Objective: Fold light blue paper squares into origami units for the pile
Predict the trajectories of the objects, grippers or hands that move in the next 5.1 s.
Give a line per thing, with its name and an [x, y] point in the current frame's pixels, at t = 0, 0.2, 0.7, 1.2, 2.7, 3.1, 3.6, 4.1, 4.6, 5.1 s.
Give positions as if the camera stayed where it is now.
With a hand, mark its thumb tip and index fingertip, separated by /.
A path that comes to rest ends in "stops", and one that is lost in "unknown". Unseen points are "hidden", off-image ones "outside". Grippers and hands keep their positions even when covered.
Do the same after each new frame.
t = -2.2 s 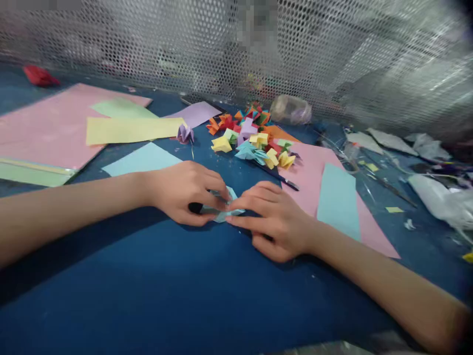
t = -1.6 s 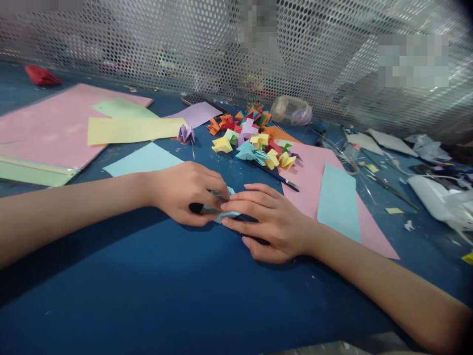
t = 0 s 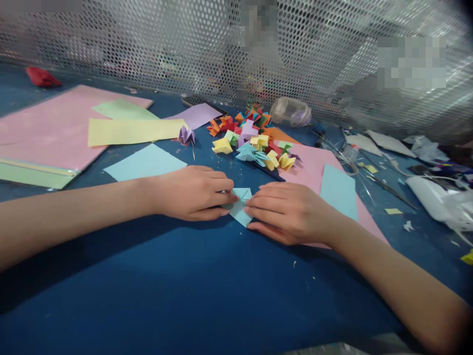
left hand: [227, 214]/[235, 203] [228, 213]/[236, 203] [228, 218]/[241, 206] [234, 208]/[237, 204] [224, 211]/[241, 205] [215, 222]/[238, 215] [217, 231]/[240, 218] [217, 235]/[245, 212] [225, 239]/[247, 212] [233, 232]/[247, 204]
right hand: [253, 227]/[247, 215] [253, 226]/[248, 218] [257, 227]/[248, 220] [254, 226]/[252, 222] [246, 206]/[252, 209] [246, 207]/[251, 203] [254, 205]/[249, 204] [250, 208]/[248, 201] [250, 213]/[250, 206] [258, 217]/[242, 219]

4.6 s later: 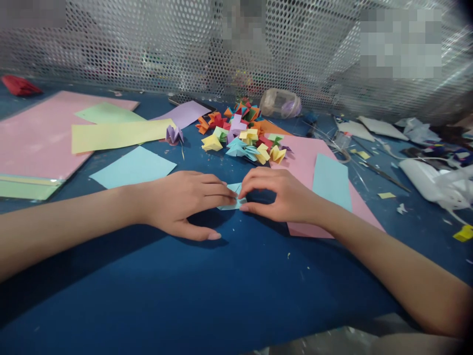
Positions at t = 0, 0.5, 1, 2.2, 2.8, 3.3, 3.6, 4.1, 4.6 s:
left hand: [216, 237]/[238, 208] [224, 229]/[238, 200] [222, 229]/[233, 202] [213, 212]/[232, 203] [213, 212]/[232, 203] [221, 208]/[228, 205] [218, 208]/[229, 206] [216, 207]/[226, 194] [212, 220]/[231, 216]
right hand: [241, 209]/[240, 201] [248, 212]/[234, 215] [250, 204]/[242, 209] [252, 220]/[239, 221] [244, 216]/[239, 217] [235, 199]/[237, 203] stops

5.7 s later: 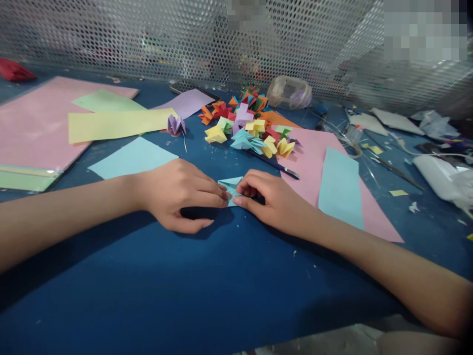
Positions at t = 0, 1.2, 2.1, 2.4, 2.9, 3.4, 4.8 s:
left hand: [209, 222]/[227, 212] [208, 220]/[229, 215] [207, 225]/[227, 214] [215, 235]/[244, 210] [224, 238]/[245, 211] [224, 235]/[242, 209] [212, 227]/[235, 214]
right hand: [235, 199]/[239, 199] [234, 199]/[240, 198] [240, 194]/[243, 190] [244, 191]/[242, 186] [249, 195]/[245, 190] [249, 199]/[246, 191] [243, 196]/[243, 192]

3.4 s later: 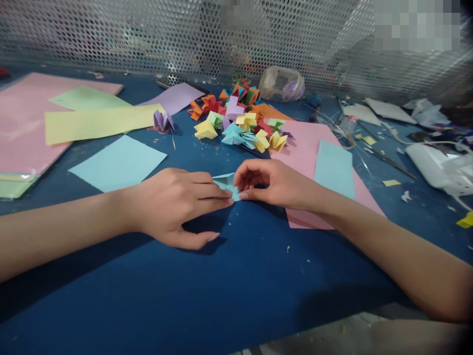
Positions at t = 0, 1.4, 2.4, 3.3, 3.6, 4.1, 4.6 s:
left hand: [214, 234]/[233, 206] [201, 227]/[226, 212] [195, 227]/[219, 213] [195, 224]/[221, 210] [198, 229]/[222, 211] [208, 234]/[233, 208] [212, 231]/[235, 209]
right hand: [240, 196]/[237, 187] [234, 193]/[234, 189] [229, 198]/[232, 195] [227, 192]/[228, 192] [227, 191]/[228, 182] [232, 189]/[232, 179] [237, 199]/[234, 183]

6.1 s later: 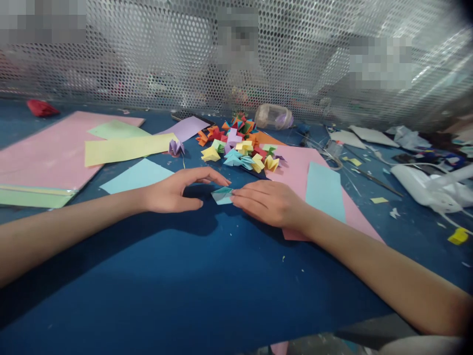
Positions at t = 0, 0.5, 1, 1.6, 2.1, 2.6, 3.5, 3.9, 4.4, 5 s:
folded light blue origami paper: [224, 195] [227, 180] [218, 190] [225, 189] [220, 190] [222, 194] [220, 206] [218, 213] [219, 188] [219, 200]
left hand: [206, 203]/[229, 186] [226, 186]/[227, 168] [227, 189]/[225, 177] [228, 191]/[226, 175] [227, 194]/[228, 186] [229, 195]/[230, 183] [233, 208]/[232, 203] [233, 212]/[232, 207] [227, 189]/[227, 175] [234, 198]/[232, 198]
right hand: [240, 207]/[230, 203] [242, 178]/[240, 183] [229, 198]/[232, 204] [236, 191]/[241, 182] [234, 196]/[232, 182] [238, 199]/[235, 193] [234, 202]/[232, 190] [233, 206]/[235, 201] [236, 196]/[240, 195] [237, 194]/[234, 188]

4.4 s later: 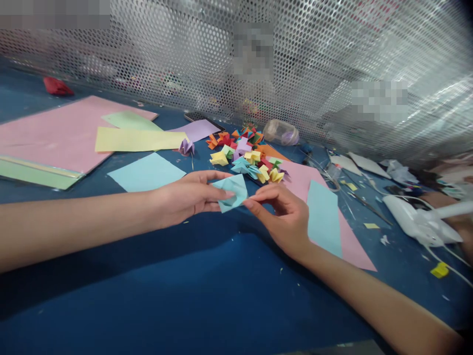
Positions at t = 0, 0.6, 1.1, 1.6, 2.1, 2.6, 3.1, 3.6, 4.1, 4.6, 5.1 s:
folded light blue origami paper: [230, 192] [230, 205] [238, 190] [234, 208] [233, 212] [232, 199] [233, 194] [236, 196] [242, 188] [239, 195] [242, 189]
left hand: [238, 194]/[238, 181] [246, 204]/[242, 204] [238, 192]/[235, 183] [242, 206]/[241, 200] [245, 211]/[244, 207] [244, 201]/[237, 196] [241, 192]/[236, 186] [235, 186]/[240, 183] [240, 209]/[233, 172] [234, 207]/[242, 175] [239, 207]/[236, 174]
right hand: [246, 203]/[250, 203] [247, 201]/[246, 195] [254, 195]/[255, 189] [255, 197]/[251, 189] [247, 204]/[247, 198] [251, 203]/[256, 188] [241, 209]/[243, 195] [242, 210]/[241, 193] [246, 202]/[251, 186] [241, 209]/[243, 196] [245, 206]/[250, 190]

